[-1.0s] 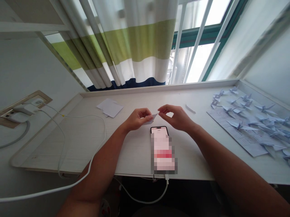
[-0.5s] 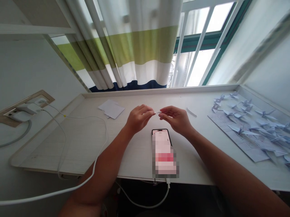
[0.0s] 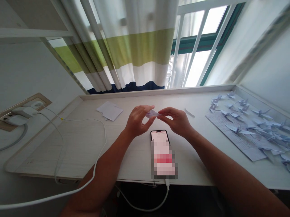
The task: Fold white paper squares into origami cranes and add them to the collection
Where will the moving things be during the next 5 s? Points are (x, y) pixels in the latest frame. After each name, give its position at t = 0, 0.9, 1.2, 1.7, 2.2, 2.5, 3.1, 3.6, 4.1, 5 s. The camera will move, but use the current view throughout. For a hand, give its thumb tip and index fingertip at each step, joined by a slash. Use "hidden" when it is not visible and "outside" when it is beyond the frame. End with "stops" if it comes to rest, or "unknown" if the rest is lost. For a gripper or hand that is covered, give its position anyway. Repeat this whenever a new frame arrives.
partly folded white origami paper: (153, 113) (156, 122) (156, 123) (156, 125) (156, 127) (157, 126) (157, 125) (154, 113) (156, 108) (161, 111)
left hand: (155, 118)/(156, 109) (159, 119)/(157, 120) (159, 120)/(158, 120) (159, 122)/(159, 122) (159, 125)/(158, 125) (160, 122)/(160, 123) (161, 121)/(160, 122) (154, 110)/(152, 111) (158, 114)/(156, 115) (161, 118)/(158, 117)
right hand: (157, 117)/(158, 114) (160, 113)/(159, 116) (160, 114)/(158, 116) (161, 117)/(159, 116) (163, 122)/(160, 120) (162, 114)/(160, 120) (161, 115)/(161, 117) (155, 119)/(155, 121) (158, 113)/(159, 116) (159, 112)/(160, 116)

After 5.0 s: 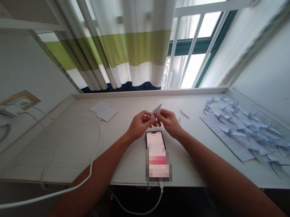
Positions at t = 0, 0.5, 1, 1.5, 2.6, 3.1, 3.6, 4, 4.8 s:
partly folded white origami paper: (156, 112) (155, 110) (154, 109) (152, 111) (151, 112) (151, 114) stops
left hand: (157, 119)/(153, 118) (151, 117)/(152, 112) (153, 118)/(151, 113) (153, 116)/(151, 110) (155, 118)/(151, 116) (154, 116)/(150, 109) (154, 116)/(152, 113) stops
right hand: (154, 113)/(155, 117) (157, 112)/(158, 102) (157, 111)/(157, 112) (154, 114)/(155, 111) (153, 116)/(154, 116) (153, 115)/(153, 110) (153, 115)/(154, 115) (154, 116)/(153, 117) (154, 116)/(156, 113)

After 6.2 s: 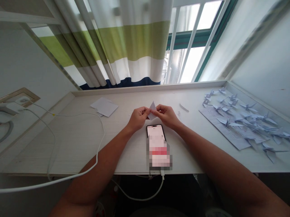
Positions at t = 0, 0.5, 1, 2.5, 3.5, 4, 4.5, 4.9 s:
left hand: (153, 108)/(153, 113) (152, 107)/(152, 111) (153, 107)/(154, 110) (150, 108)/(146, 107) (148, 114)/(148, 114) (149, 116)/(149, 115) (152, 119)/(151, 113) (151, 121)/(150, 113)
right hand: (151, 110)/(155, 114) (153, 110)/(153, 109) (154, 110)/(153, 110) (156, 107)/(154, 108) (156, 115)/(153, 116) (154, 118)/(154, 119) (154, 116)/(154, 117) (156, 111)/(156, 112)

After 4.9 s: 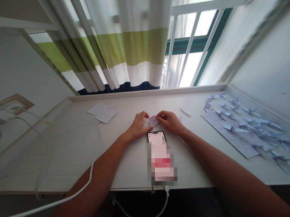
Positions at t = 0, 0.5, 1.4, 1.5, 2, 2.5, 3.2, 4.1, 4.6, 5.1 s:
left hand: (152, 127)/(150, 119) (156, 127)/(156, 125) (147, 125)/(153, 124) (148, 126)/(152, 124) (150, 123)/(151, 123) (148, 122)/(150, 122) (148, 122)/(150, 122) (150, 123)/(153, 122) stops

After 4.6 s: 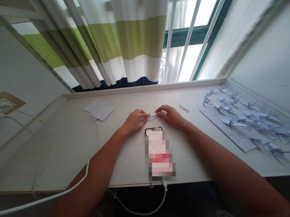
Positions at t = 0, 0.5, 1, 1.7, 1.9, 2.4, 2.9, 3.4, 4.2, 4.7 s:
right hand: (158, 113)/(156, 114) (157, 115)/(156, 117) (157, 115)/(157, 116) (152, 112)/(154, 109) (154, 112)/(154, 109) (155, 110)/(155, 110) (155, 110)/(156, 107) (160, 106)/(159, 104) (164, 104)/(163, 111) (155, 112)/(156, 113)

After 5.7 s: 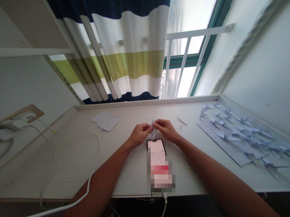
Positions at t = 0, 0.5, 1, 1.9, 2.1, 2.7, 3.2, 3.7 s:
left hand: (155, 127)/(154, 130) (153, 124)/(152, 126) (150, 125)/(146, 125) (149, 133)/(151, 135) (149, 131)/(151, 133) (150, 130)/(151, 132) (149, 130)/(150, 131) (149, 130)/(149, 131)
right hand: (152, 124)/(153, 127) (153, 122)/(152, 125) (152, 125)/(152, 120) (153, 132)/(151, 132) (152, 132)/(150, 133) (153, 129)/(152, 132) stops

